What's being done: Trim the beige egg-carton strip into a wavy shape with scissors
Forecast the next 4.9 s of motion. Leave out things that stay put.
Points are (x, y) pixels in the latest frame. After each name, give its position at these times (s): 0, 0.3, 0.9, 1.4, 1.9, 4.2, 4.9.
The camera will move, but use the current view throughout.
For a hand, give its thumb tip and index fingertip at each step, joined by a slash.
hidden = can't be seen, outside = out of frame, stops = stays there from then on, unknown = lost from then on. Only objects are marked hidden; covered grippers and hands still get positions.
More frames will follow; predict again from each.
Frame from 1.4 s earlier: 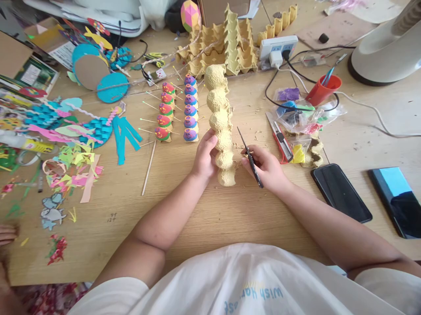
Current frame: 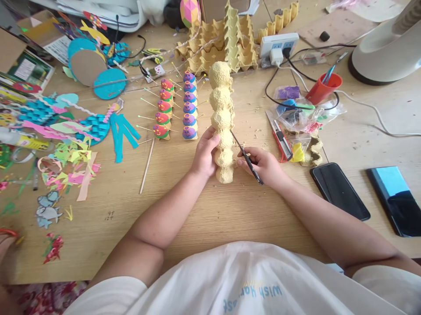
left hand: (218, 133)/(225, 125) (218, 133)/(224, 126) (215, 130)/(224, 127) (210, 129)/(222, 126) (211, 129)/(224, 126) unknown
right hand: (233, 163)/(239, 160) (236, 162)/(239, 161) (232, 161)/(239, 161) (233, 163)/(241, 161) (235, 162)/(240, 156) (233, 168)/(237, 160) (229, 172)/(234, 165)

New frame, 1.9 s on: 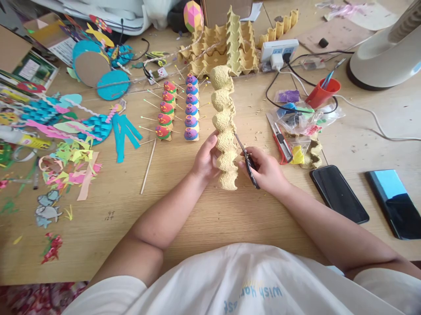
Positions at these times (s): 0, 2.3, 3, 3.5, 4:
beige egg-carton strip: (225, 129) hidden (223, 131) (217, 135) (212, 138)
black-handled scissors: (247, 157) (246, 159) (242, 164) (242, 167) (243, 168)
right hand: (236, 163)/(241, 158) (234, 170)/(238, 161) (230, 173)/(235, 167) (230, 178)/(236, 174) (231, 174)/(237, 174)

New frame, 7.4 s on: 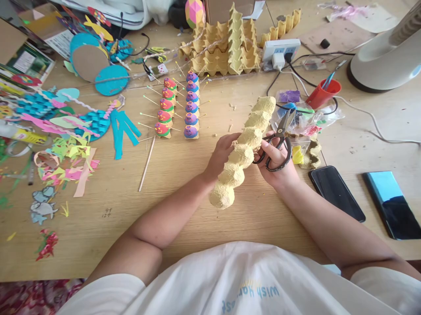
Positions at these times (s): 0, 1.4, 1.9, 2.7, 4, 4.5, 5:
beige egg-carton strip: (245, 149) (223, 142) (222, 142) (224, 143) stops
black-handled scissors: (280, 138) (245, 152) stops
left hand: (250, 155)/(246, 144) (212, 121)/(230, 134) (213, 123)/(228, 133) (214, 122)/(230, 132) (217, 128)/(229, 130) stops
right hand: (261, 142)/(269, 135) (243, 164)/(243, 151) (244, 162)/(242, 152) (246, 160)/(242, 150) (243, 159)/(244, 150) stops

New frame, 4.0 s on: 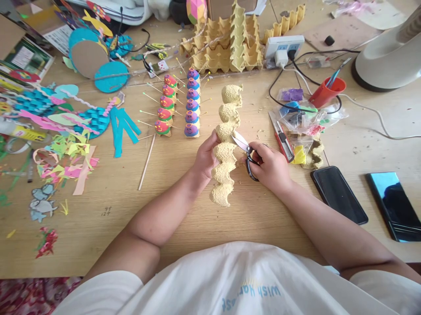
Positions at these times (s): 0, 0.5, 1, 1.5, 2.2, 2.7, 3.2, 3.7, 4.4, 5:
beige egg-carton strip: (226, 144) (225, 143) (227, 143) (227, 143) (227, 144) (225, 143) (226, 145) (245, 152) (244, 154) (244, 158)
black-handled scissors: (249, 151) (249, 151) (249, 151) (249, 150) (249, 151) (251, 150) (257, 150) (278, 140) stops
left hand: (219, 127)/(231, 129) (218, 130)/(231, 129) (218, 127)/(230, 128) (218, 129)/(229, 127) (218, 129)/(230, 129) (216, 128)/(227, 129) (219, 127)/(230, 135) (240, 143)/(240, 149) (240, 144)/(239, 151) (241, 144)/(247, 148)
right hand: (244, 158)/(245, 150) (241, 159)/(243, 150) (242, 158)/(245, 150) (245, 157)/(245, 149) (244, 156)/(245, 149) (244, 154)/(247, 151) (243, 154)/(251, 146) (257, 144)/(263, 139) (253, 146)/(264, 141) (252, 150)/(263, 143)

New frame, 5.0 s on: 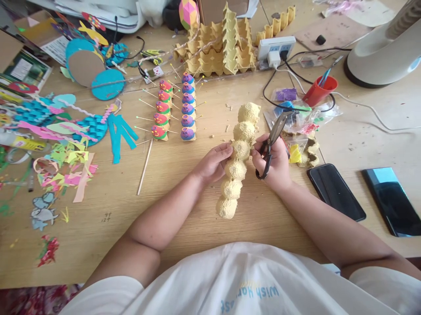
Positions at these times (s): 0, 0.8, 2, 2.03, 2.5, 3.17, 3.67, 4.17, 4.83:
beige egg-carton strip: (239, 159) (219, 151) (210, 149) (209, 149) (208, 146) (220, 144) stops
black-handled scissors: (270, 143) (250, 151) (245, 150) (245, 150) (250, 150) (247, 152) (248, 153) (243, 159) (242, 157)
left hand: (235, 146)/(242, 149) (217, 128)/(226, 141) (215, 132)/(220, 130) (214, 131)/(219, 130) (211, 132)/(212, 130) (205, 130)/(220, 133) (208, 130)/(222, 133) (207, 130)/(222, 132) (209, 129)/(218, 127)
right hand: (247, 152)/(257, 143) (238, 158)/(244, 145) (240, 154)/(243, 146) (240, 154)/(242, 146) (240, 154)/(244, 149) (237, 159)/(242, 147) (234, 163)/(240, 148) (234, 168)/(235, 153) (233, 167)/(237, 152)

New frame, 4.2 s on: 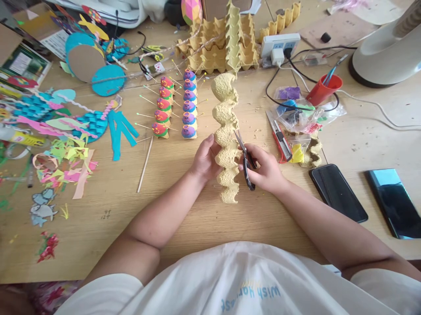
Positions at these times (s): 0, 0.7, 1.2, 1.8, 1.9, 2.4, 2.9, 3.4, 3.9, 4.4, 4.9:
beige egg-carton strip: (226, 142) (223, 141) (217, 148) (211, 155) (210, 154) (208, 153) stops
right hand: (236, 167)/(237, 151) (234, 166)/(239, 150) (245, 162)/(242, 149) (245, 158)/(241, 145) (245, 157)/(241, 145) (245, 155)/(243, 143) (246, 154)/(243, 144) (246, 153)/(244, 146) (247, 155)/(243, 147) (248, 156)/(242, 148) (250, 156)/(243, 148)

